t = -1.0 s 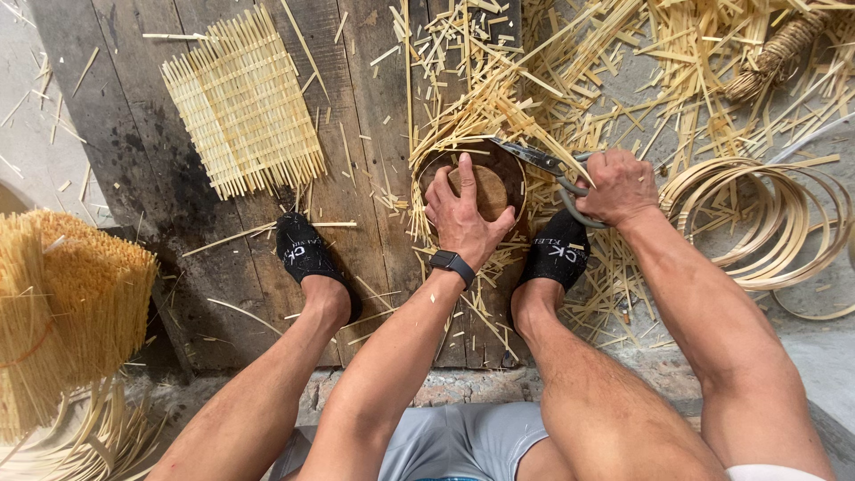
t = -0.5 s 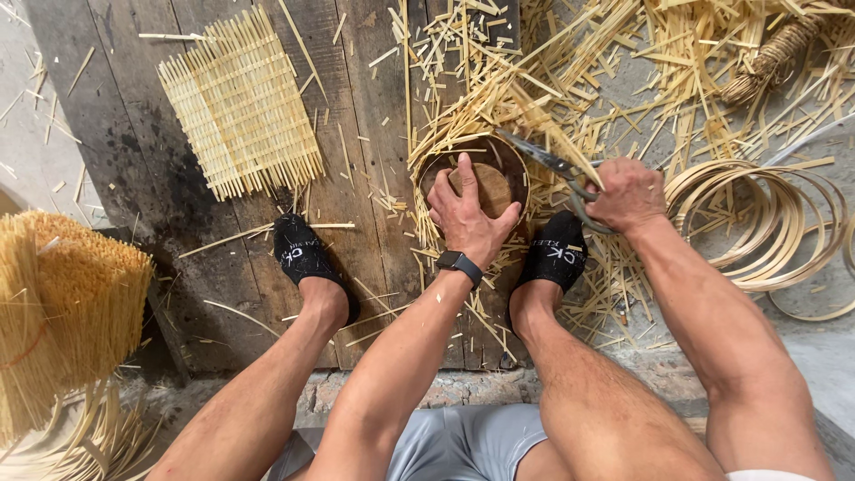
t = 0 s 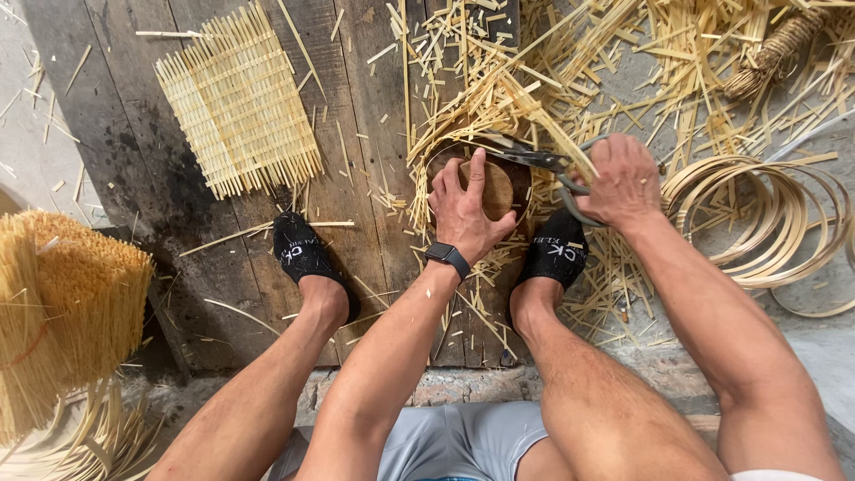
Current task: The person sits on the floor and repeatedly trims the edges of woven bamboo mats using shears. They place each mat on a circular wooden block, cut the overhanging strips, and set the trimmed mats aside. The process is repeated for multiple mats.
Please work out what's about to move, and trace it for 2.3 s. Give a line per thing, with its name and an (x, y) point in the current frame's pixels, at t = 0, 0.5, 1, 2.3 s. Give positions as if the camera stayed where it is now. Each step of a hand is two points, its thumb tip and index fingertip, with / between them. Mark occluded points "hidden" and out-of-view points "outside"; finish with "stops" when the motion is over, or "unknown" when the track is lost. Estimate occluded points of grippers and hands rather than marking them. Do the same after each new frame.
left hand: (510, 217)/(480, 148) (512, 222)/(504, 149) (485, 236)/(512, 170) (490, 238)/(496, 168)
right hand: (580, 181)/(601, 161) (595, 172)/(608, 162) (594, 166)/(617, 165) (584, 170)/(599, 155)

